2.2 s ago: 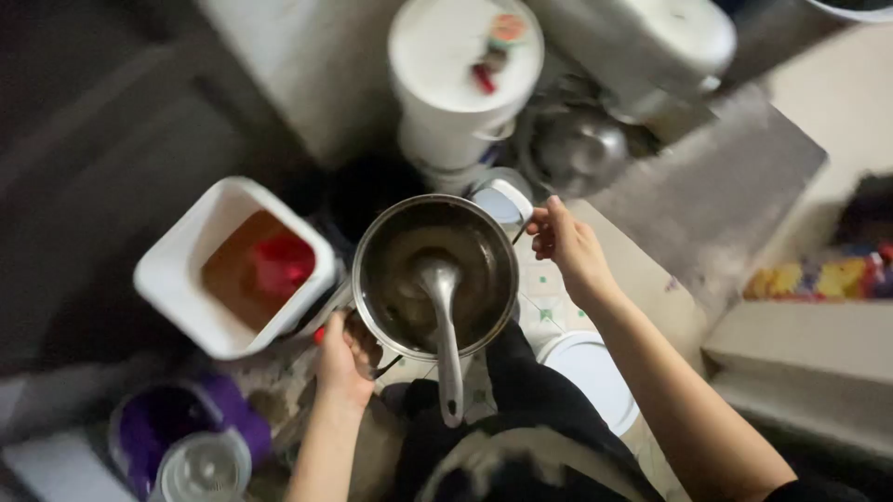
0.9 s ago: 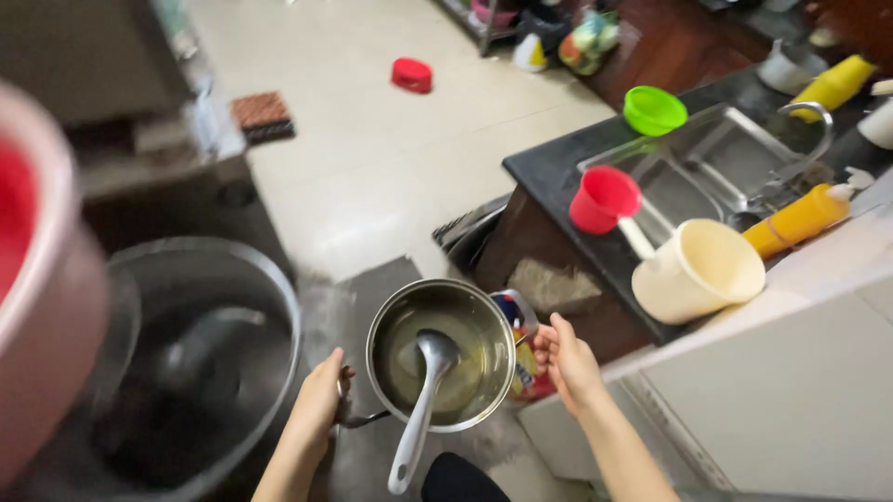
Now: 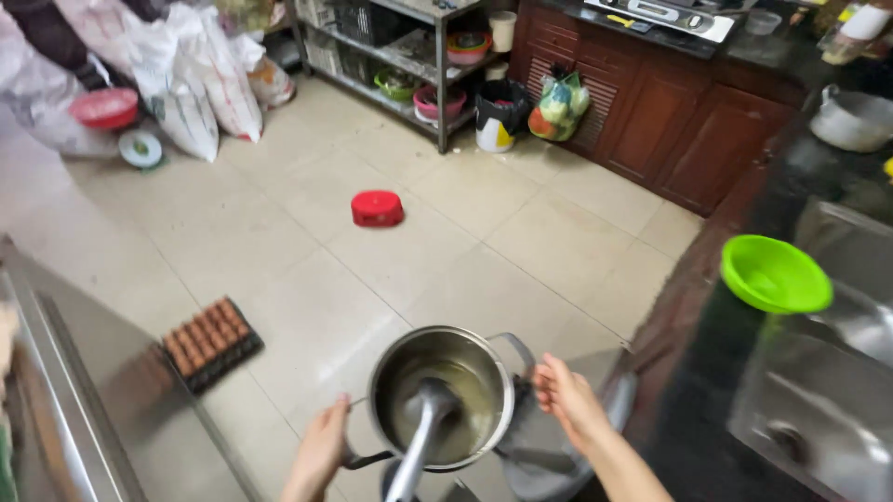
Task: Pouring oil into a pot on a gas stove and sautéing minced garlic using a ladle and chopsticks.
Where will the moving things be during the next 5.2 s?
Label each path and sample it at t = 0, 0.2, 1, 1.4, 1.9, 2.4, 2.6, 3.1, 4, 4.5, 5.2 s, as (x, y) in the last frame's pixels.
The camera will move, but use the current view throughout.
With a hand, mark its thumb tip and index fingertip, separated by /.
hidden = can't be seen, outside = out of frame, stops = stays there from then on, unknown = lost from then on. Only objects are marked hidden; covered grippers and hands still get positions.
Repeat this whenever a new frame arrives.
two-handled stainless steel pot: (441, 397) (438, 287) (539, 83) (587, 37) outside outside outside outside stops
grey ladle: (423, 435) (412, 311) (516, 84) (565, 35) outside outside outside outside stops
left hand: (339, 401)/(350, 418) (363, 264)/(362, 283) (497, 74)/(491, 81) (557, 29)/(554, 35) outside outside outside outside (675, 0)/outside (667, 10)/(673, 4) (665, 16)/(669, 10)
right hand: (551, 360)/(539, 381) (537, 280)/(525, 295) (599, 97)/(591, 108) (636, 54)/(628, 63) (713, 2)/(705, 8) outside outside outside (704, 29)/(696, 23) (695, 31)/(691, 38) (734, 48)/(734, 55)

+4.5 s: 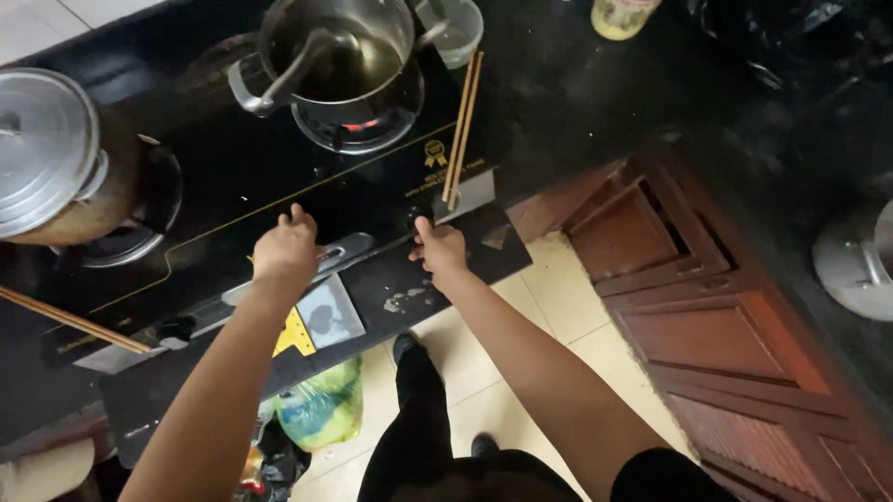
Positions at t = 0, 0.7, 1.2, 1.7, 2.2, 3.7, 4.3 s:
round red chopper lid: hidden hidden hidden outside outside (606, 26) (589, 57)
clear chopper bowl of minced garlic: (621, 15) (621, 15) (621, 15) (621, 15) (621, 15) (586, 68) (555, 115)
left hand: (321, 253)/(305, 220) (329, 255)/(309, 224) (473, 167)/(463, 153) (544, 153)/(536, 139) (637, 85)/(632, 76) (630, 104)/(564, 69) (595, 128)/(528, 95)
right hand: (417, 219)/(422, 233) (537, 210)/(537, 207) outside outside outside (616, 66)/(587, 4) (595, 63)/(557, 53)

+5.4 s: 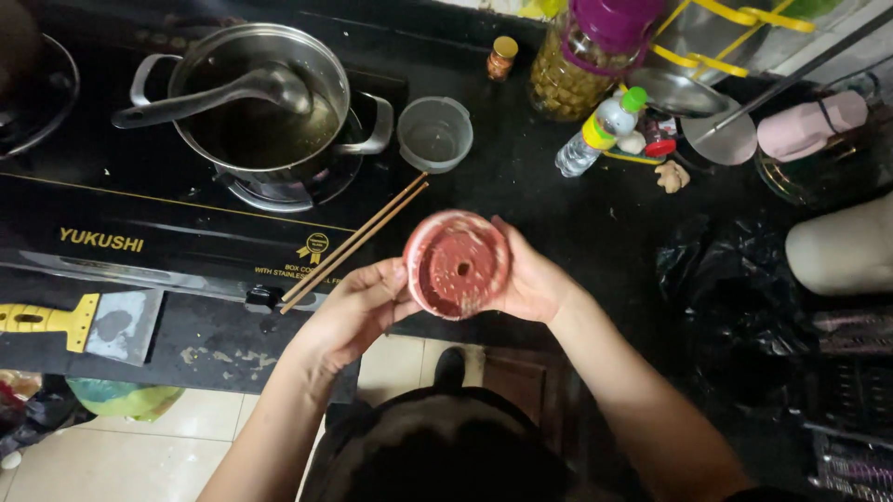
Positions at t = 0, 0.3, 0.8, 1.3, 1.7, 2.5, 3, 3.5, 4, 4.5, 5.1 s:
round red chopper lid: (458, 264) (328, 172) (188, 73) outside outside outside outside outside outside outside outside
left hand: (397, 269)/(421, 269) (282, 215)/(304, 203) (148, 135)/(150, 121) (120, 65)/(117, 44) (121, 30)/(128, 15) outside outside outside outside (121, 20)/(132, 13) (102, 5)/outside
right hand: (495, 218)/(449, 232) (480, 195)/(443, 175) (293, 37)/(291, 35) (183, 60)/outside (212, 130)/(154, 26) (231, 83)/(194, 8) (243, 113)/(201, 80) (265, 100)/(236, 52) (255, 117)/(250, 53) (224, 110)/(242, 58) (221, 80)/(227, 108)

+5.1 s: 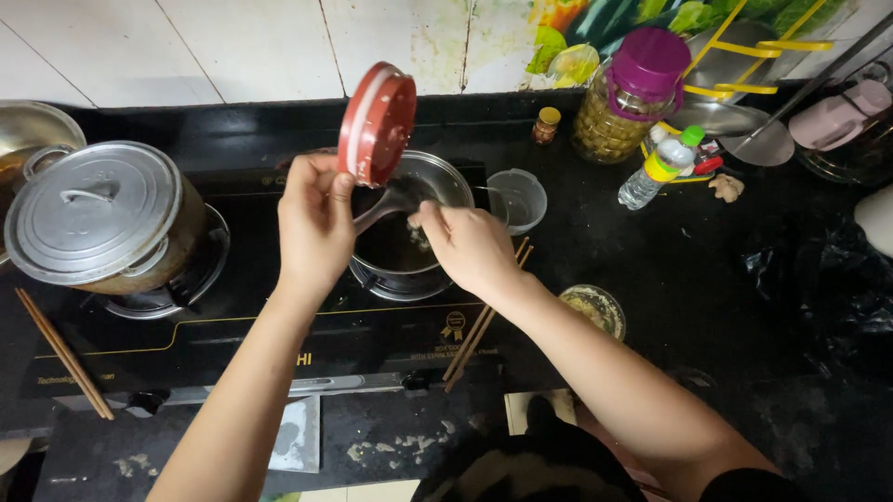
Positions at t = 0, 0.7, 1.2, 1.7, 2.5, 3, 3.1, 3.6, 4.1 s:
round red chopper lid: (378, 124) (367, 149) (374, 168) (355, 152) (306, 163) (426, 211) (502, 233) outside outside
left hand: (350, 175)/(345, 167) (343, 180)/(343, 171) (365, 183)/(368, 179) (312, 163)/(327, 162) (278, 206)/(282, 200) (375, 249)/(389, 242) (447, 258)/(467, 244) outside outside
right hand: (422, 206)/(416, 225) (418, 233)/(431, 226) (425, 200)/(369, 169) (445, 216)/(429, 204) (428, 248)/(451, 234) (519, 257)/(523, 225) (587, 291)/(589, 259) outside outside

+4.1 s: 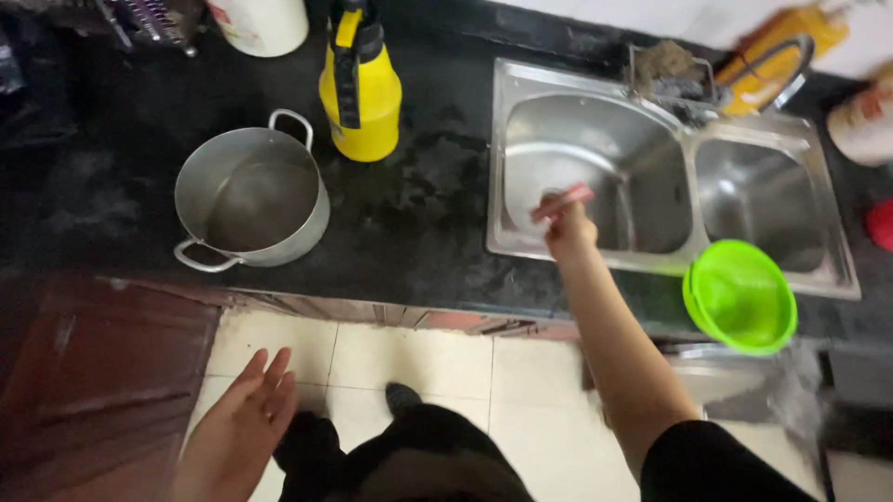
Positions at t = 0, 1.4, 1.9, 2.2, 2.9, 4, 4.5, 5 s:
round red chopper lid: (561, 204) hidden hidden hidden hidden (552, 163) stops
clear chopper bowl of minced garlic: outside outside outside outside outside outside (139, 366) (321, 311)
chopper blade with white shaft: outside outside outside outside outside outside (410, 186) hidden
left hand: (267, 366)/(279, 343) outside outside outside outside outside (122, 367)/(189, 321) (266, 327)/(316, 291)
right hand: (573, 195)/(565, 202) outside outside outside outside outside (438, 201)/(433, 210) (551, 222)/(556, 222)

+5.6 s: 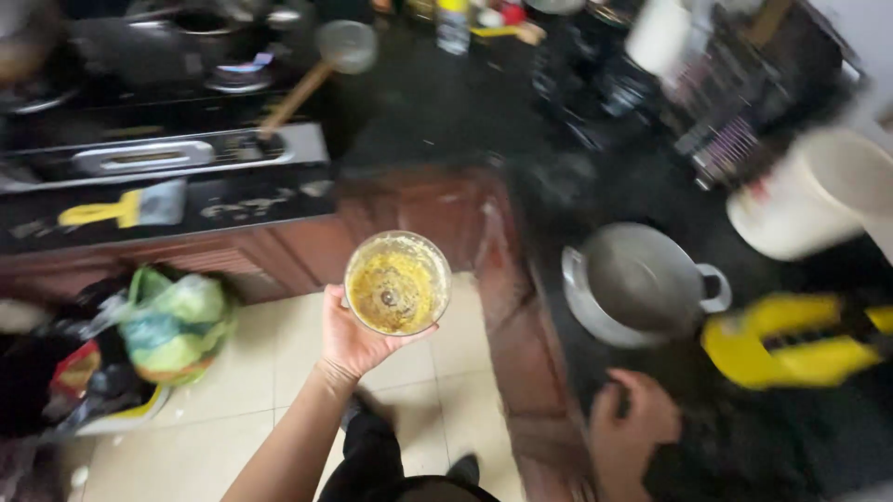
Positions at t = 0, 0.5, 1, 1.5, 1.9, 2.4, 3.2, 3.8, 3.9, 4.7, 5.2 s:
grey ladle: (179, 5) (179, 5) (179, 5) outside (224, 6) (248, 25) (261, 35) (260, 27) (263, 28) outside outside
clear chopper bowl of minced garlic: (398, 283) (61, 191) outside outside outside (20, 2) (37, 6) (47, 12) (52, 15) outside outside
left hand: (344, 284)/(403, 262) (41, 204)/(121, 186) outside/(35, 125) outside/(34, 86) outside/(45, 67) (1, 26)/(61, 27) (18, 30)/(78, 30) (23, 36)/(80, 36) (24, 36)/(83, 36) outside outside
right hand: (614, 385)/(616, 373) (318, 247)/(313, 234) (104, 42)/outside outside outside (258, 22)/(261, 16) (272, 47)/(275, 41) (274, 46)/(278, 47) (278, 42)/(281, 43) outside outside

